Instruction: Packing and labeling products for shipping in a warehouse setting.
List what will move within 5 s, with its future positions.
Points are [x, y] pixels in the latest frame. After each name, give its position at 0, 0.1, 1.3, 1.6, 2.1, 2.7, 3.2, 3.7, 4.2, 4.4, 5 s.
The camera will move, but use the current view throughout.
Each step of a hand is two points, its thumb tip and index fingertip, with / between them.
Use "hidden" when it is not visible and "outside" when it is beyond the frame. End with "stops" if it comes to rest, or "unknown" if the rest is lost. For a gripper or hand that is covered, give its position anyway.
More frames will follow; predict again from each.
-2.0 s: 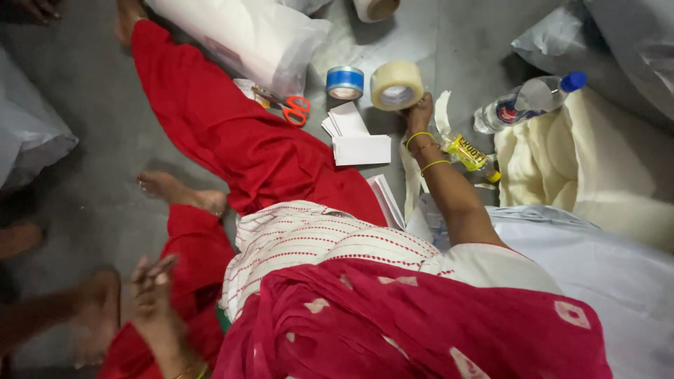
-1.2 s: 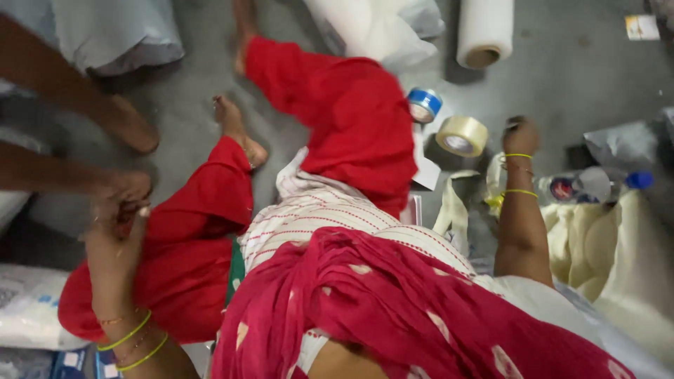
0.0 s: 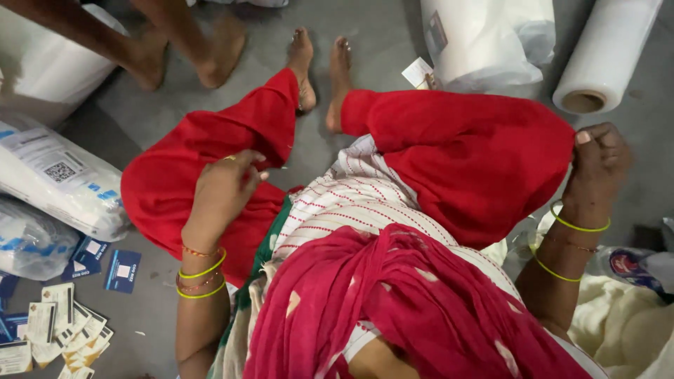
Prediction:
white bagged cylindrical package: [474, 38] [474, 38] [474, 38] [474, 38] outside outside outside outside outside [355, 5] [386, 48]
left hand: [266, 176]/[260, 161] [282, 178]/[278, 162] [137, 97]/[142, 90] [246, 118]/[254, 113] [370, 59]/[370, 48] outside outside [348, 1]/outside outside [285, 18]/outside [279, 45]/[272, 27]
right hand: [581, 132]/[577, 147] [583, 138]/[579, 151] outside [469, 0]/outside [442, 26]/outside [381, 13]/outside [379, 16]/outside outside [324, 60]/outside [341, 6]/outside [282, 95]/[286, 45]

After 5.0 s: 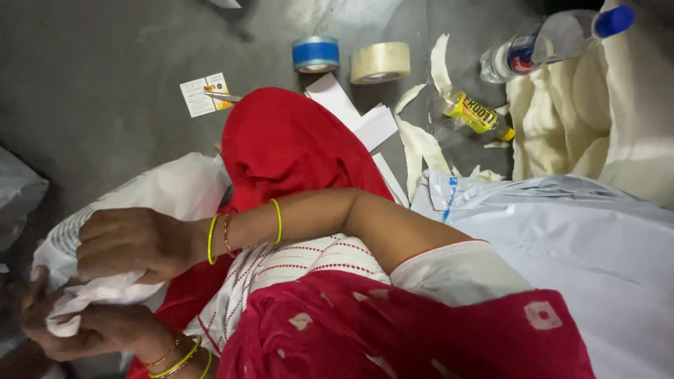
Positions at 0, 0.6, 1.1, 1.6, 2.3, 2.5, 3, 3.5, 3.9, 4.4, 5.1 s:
white bagged cylindrical package: [142, 205] [119, 242] [142, 231] [126, 261] [113, 223] [119, 221] [112, 223] [121, 224] [86, 234] [85, 238] [89, 243]
blue tape roll: [315, 55] [315, 55] [315, 55] [315, 55] [315, 55] [315, 55] [356, 76] [220, 60] [131, 260] [160, 235] [162, 227]
left hand: [58, 306]/[49, 281] [32, 325]/[34, 307] [60, 275]/[79, 256] [130, 273]/[95, 249] [45, 239]/[45, 194] [54, 228]/[55, 191] [44, 241]/[53, 201] [134, 203]/[83, 182] [148, 208]/[99, 186] [156, 210]/[125, 193] [141, 211]/[112, 191]
right hand: [124, 298]/[78, 275] [120, 330]/[81, 334] [119, 291]/[72, 219] [127, 266]/[49, 220] [427, 27]/[415, 17] [413, 36]/[407, 31] [377, 80]/[359, 62] [275, 84]/[264, 55] [200, 257]/[178, 246] [153, 161]/[131, 185] [135, 166]/[138, 170]

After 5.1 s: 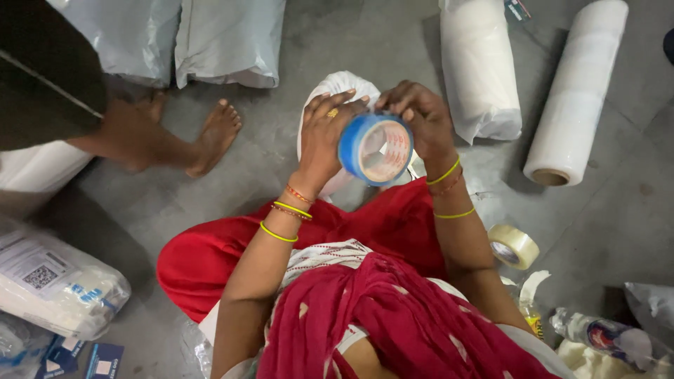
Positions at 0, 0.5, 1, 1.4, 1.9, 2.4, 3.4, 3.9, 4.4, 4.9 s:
white bagged cylindrical package: [337, 116] [334, 122] [333, 122] [330, 125] [338, 130] [335, 125] [333, 105] [332, 99] [332, 81] [326, 102]
blue tape roll: [376, 147] [382, 166] [387, 89] [373, 73] [374, 68] [359, 168] [343, 184] [339, 179] [335, 164] [348, 79]
left hand: [365, 129]/[367, 105] [358, 127]/[366, 90] [362, 134]/[373, 100] [363, 133]/[364, 100] [363, 125]/[349, 89] [345, 103]/[316, 49] unknown
right hand: [408, 106]/[402, 110] [375, 118]/[379, 114] [342, 58]/[345, 55] [339, 74]/[341, 80] [415, 58]/[380, 51] [375, 161]/[364, 165] [336, 189]/[337, 186] [334, 160]/[333, 171] [337, 143]/[332, 149] [354, 63]/[349, 66]

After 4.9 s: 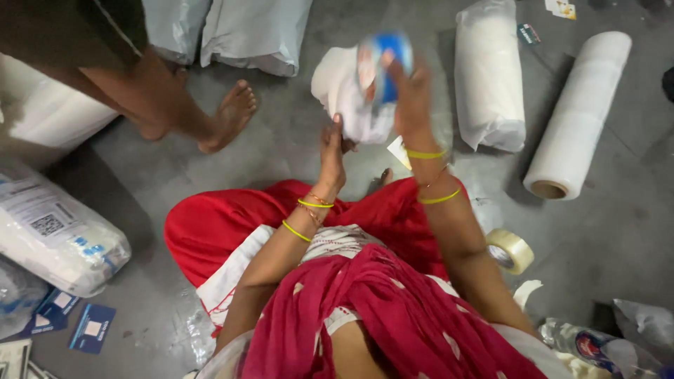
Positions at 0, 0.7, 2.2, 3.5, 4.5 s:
white bagged cylindrical package: [350, 95] [356, 80] [351, 70] [343, 124] [360, 87]
blue tape roll: [384, 68] [375, 12] [336, 160] [368, 89] [354, 117]
left hand: [335, 119]/[346, 125] [354, 98]/[368, 84] [355, 48]/[353, 28] [342, 150]/[332, 148] [373, 159]/[348, 109]
right hand: [390, 55]/[382, 60] outside/[374, 3] [335, 146]/[330, 151] [372, 68]/[353, 73] [377, 123]/[368, 125]

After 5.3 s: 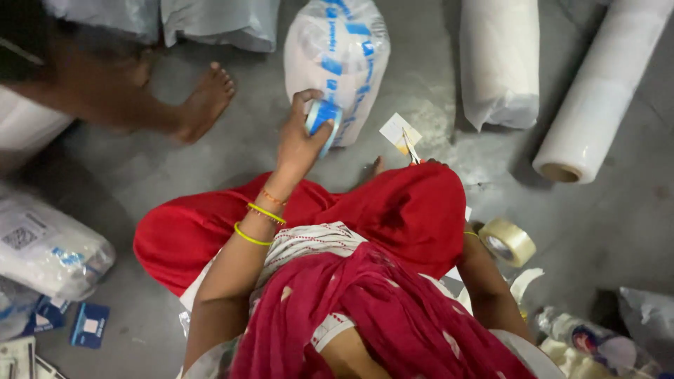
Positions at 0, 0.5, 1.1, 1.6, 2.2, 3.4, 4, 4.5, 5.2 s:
white bagged cylindrical package: [337, 65] [337, 65] [337, 65] [337, 65] [324, 81] [307, 93] stops
white bagged cylindrical package: [500, 58] [500, 58] [500, 58] [500, 58] [500, 58] [500, 58] [514, 86] [467, 128] [460, 124]
blue tape roll: [323, 124] [327, 130] [325, 132] [328, 139] [289, 155] [304, 178] [405, 320] [408, 331] [402, 337]
orange-handled scissors: [413, 154] [437, 151] [375, 140] [379, 138] hidden [494, 203] stops
left hand: [328, 123]/[317, 95] [327, 131]/[320, 109] [323, 134]/[318, 112] [327, 143]/[322, 124] [286, 153]/[278, 141] [317, 196]/[297, 181] [378, 359]/[392, 346] [390, 354]/[398, 344] [323, 235]/[289, 197]
right hand: [436, 167]/[434, 163] [437, 155]/[441, 137] [392, 160]/[394, 136] [392, 144]/[395, 132] [328, 42]/[327, 0] [379, 144]/[384, 117] [482, 127]/[486, 131] [488, 131]/[500, 124] [500, 63]/[508, 68]

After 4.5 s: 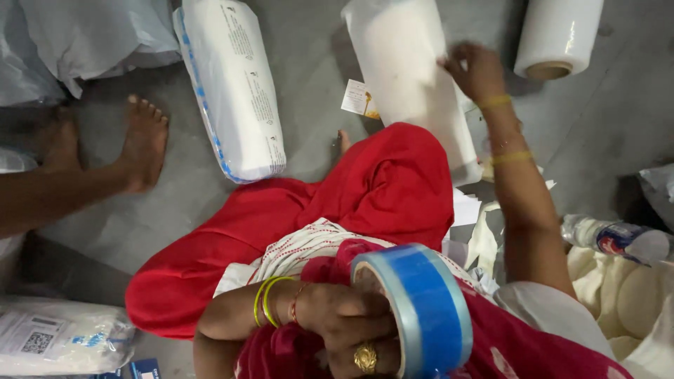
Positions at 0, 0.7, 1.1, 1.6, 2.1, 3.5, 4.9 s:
white bagged cylindrical package: [411, 79] [401, 78] [437, 49] [290, 203] [291, 232] [302, 206] [282, 140]
blue tape roll: [413, 311] [409, 318] [409, 318] [409, 318] [409, 318] [409, 318] [414, 338]
left hand: [389, 364]/[394, 353] [278, 274]/[224, 249] [376, 143]/[291, 63] [250, 149]/[268, 132] [237, 110]/[269, 123] [356, 143]/[372, 124] [325, 109]/[322, 86]
right hand: [439, 67]/[450, 54] outside [537, 55]/[544, 57] [366, 70]/[368, 79] [339, 179]/[328, 109] [345, 178]/[373, 97] [404, 367]/[356, 345]

